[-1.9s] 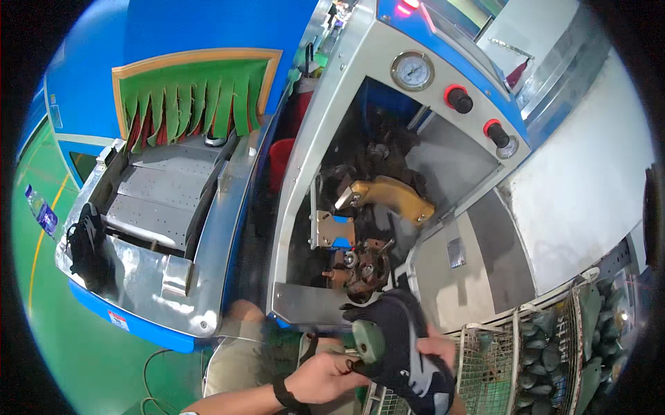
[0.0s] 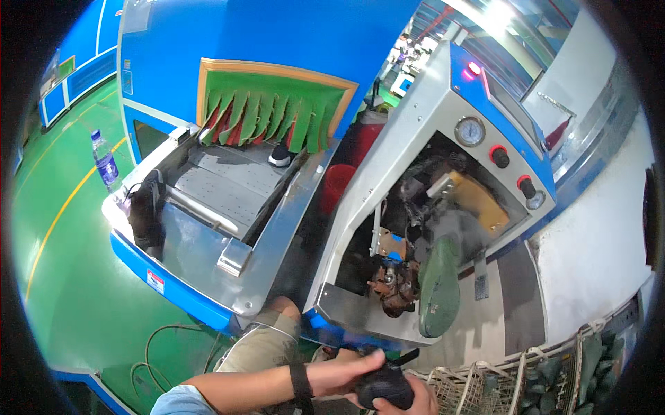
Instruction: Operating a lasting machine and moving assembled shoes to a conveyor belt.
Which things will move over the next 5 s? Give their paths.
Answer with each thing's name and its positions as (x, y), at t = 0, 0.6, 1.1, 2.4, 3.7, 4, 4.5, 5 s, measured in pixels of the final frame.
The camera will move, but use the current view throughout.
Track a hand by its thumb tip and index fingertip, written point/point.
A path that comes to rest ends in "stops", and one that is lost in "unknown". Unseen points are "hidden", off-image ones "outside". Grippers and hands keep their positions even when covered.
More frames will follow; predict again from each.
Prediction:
black sneaker with white logo: (386, 386) (351, 394) (340, 384) hidden hidden hidden hidden hidden
black sneaker with white logo: (279, 155) (279, 155) (279, 155) (279, 155) (275, 153) (247, 232) (355, 374) (450, 317)
green shoe last: (439, 287) (472, 342) (473, 400) hidden hidden hidden hidden hidden
left hand: (379, 355)/(387, 368) (341, 395)/(343, 392) (305, 399)/(310, 384) unknown
right hand: (385, 400)/(397, 380) (455, 374)/(485, 347) (482, 396)/(482, 398) (334, 365)/(334, 352) (339, 394)/(339, 387) (327, 365)/(332, 344) (341, 395)/(386, 366) (456, 325)/(479, 284)

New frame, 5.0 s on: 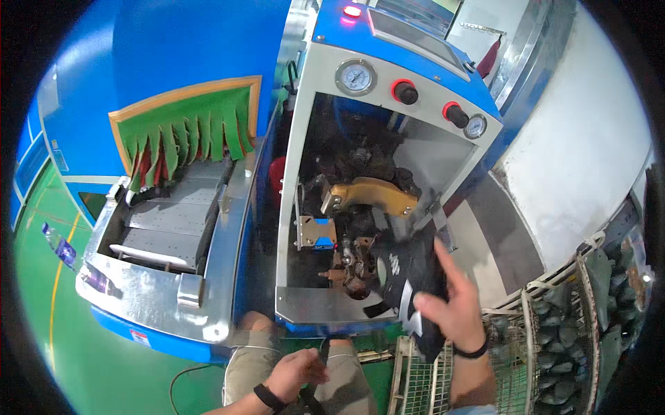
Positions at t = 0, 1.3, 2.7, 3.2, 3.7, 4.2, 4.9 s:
black sneaker with white logo: (412, 288) (394, 314) (361, 389) (198, 347) (100, 278) (96, 272) (96, 272)
black sneaker with white logo: (152, 193) (152, 193) (152, 193) (152, 193) (152, 193) (153, 191) (334, 348)
green shoe last: (381, 272) (381, 236) (500, 396) (494, 371) hidden hidden hidden
left hand: (311, 351)/(323, 360) (318, 356)/(336, 350) (370, 389)/(347, 378) (174, 348)/(176, 328) (94, 279)/(83, 280) (145, 206)/(131, 204) (302, 392)/(301, 372)
right hand: (418, 299)/(436, 242) (382, 342)/(389, 310) (507, 390)/(504, 390) (502, 367)/(504, 367) (408, 367)/(408, 361) (385, 380)/(385, 378) (336, 370)/(336, 334)

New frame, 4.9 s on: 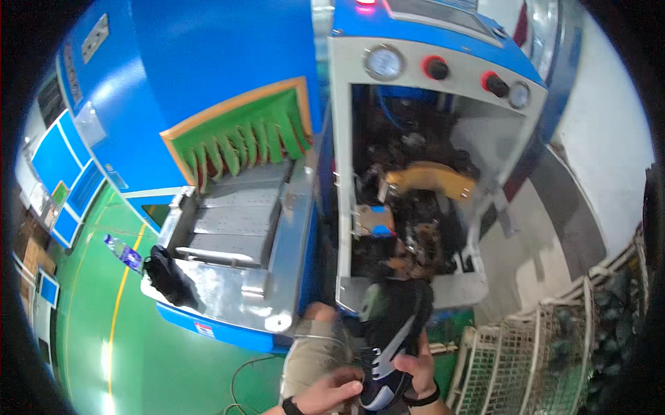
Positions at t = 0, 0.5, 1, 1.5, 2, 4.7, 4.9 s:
black sneaker with white logo: (164, 274) (164, 274) (164, 274) (164, 274) (164, 274) outside hidden
black sneaker with white logo: (393, 340) (461, 343) (467, 236) (467, 225) (470, 319) outside hidden
green shoe last: (374, 303) (437, 315) (442, 290) (446, 264) (449, 236) hidden hidden
left hand: (355, 383)/(359, 364) (416, 405)/(405, 409) (410, 280)/(420, 297) (415, 289)/(424, 299) (395, 330)/(420, 333) outside unknown
right hand: (391, 362)/(396, 326) (474, 344)/(472, 310) (453, 229)/(449, 179) (450, 212)/(453, 165) (445, 355)/(466, 330) (395, 356)/(396, 346) (390, 355)/(389, 344)

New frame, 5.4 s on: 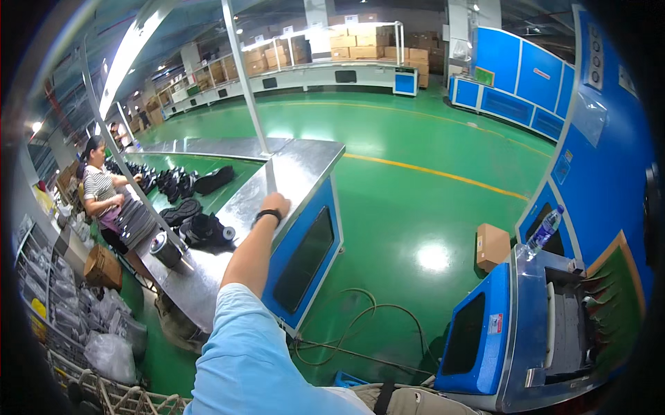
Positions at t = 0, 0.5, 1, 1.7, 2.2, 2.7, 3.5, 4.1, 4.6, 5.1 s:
black sneaker with white logo: (181, 213) (181, 213) (181, 213) (181, 213) (181, 213) (181, 213) (186, 221) (165, 216) (195, 204) hidden
left hand: (289, 201)/(282, 203) (318, 227)/(314, 228) (287, 232)/(284, 232) (259, 264)/(255, 254) (245, 264)/(221, 257) (216, 184)/(216, 194) (196, 207)/(194, 207) (194, 219)/(189, 214) (212, 196)/(209, 199) (329, 122)/(328, 118)

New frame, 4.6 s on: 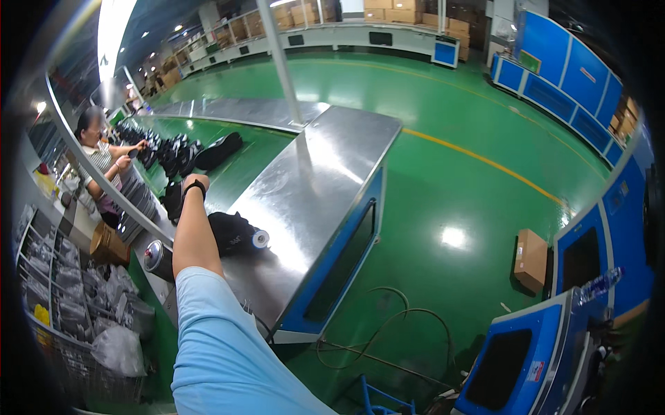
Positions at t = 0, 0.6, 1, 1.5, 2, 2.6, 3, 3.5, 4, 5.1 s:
black sneaker with white logo: hidden (592, 386) (592, 386) (593, 387) hidden outside hidden hidden hidden outside
left hand: (197, 186)/(194, 188) (357, 91)/(354, 86) (586, 345)/(591, 339) (588, 385)/(593, 376) outside outside outside outside outside outside

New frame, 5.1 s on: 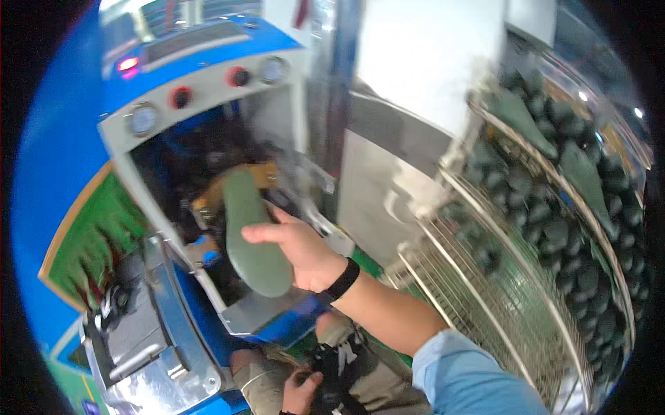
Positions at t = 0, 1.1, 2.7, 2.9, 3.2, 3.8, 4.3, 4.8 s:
black sneaker with white logo: (338, 376) (113, 406) stops
black sneaker with white logo: (112, 306) (112, 306) (321, 368) (357, 363) (331, 282) (284, 206) (288, 187) (339, 335)
green shoe last: hidden hidden (281, 379) (322, 369) (282, 293) hidden hidden (272, 230)
left hand: (321, 375)/(319, 374) outside/(120, 413) (330, 396)/(304, 371) (338, 392)/(327, 386) (344, 368)/(344, 386) (264, 282)/(280, 285) (311, 294)/(325, 301) (295, 326)/(331, 321)
right hand: (257, 235)/(251, 214) (481, 270)/(482, 258) (327, 364)/(305, 332) (360, 354)/(354, 359) (338, 291)/(324, 237) (250, 212)/(237, 175) (249, 195)/(237, 147) (358, 346)/(345, 308)

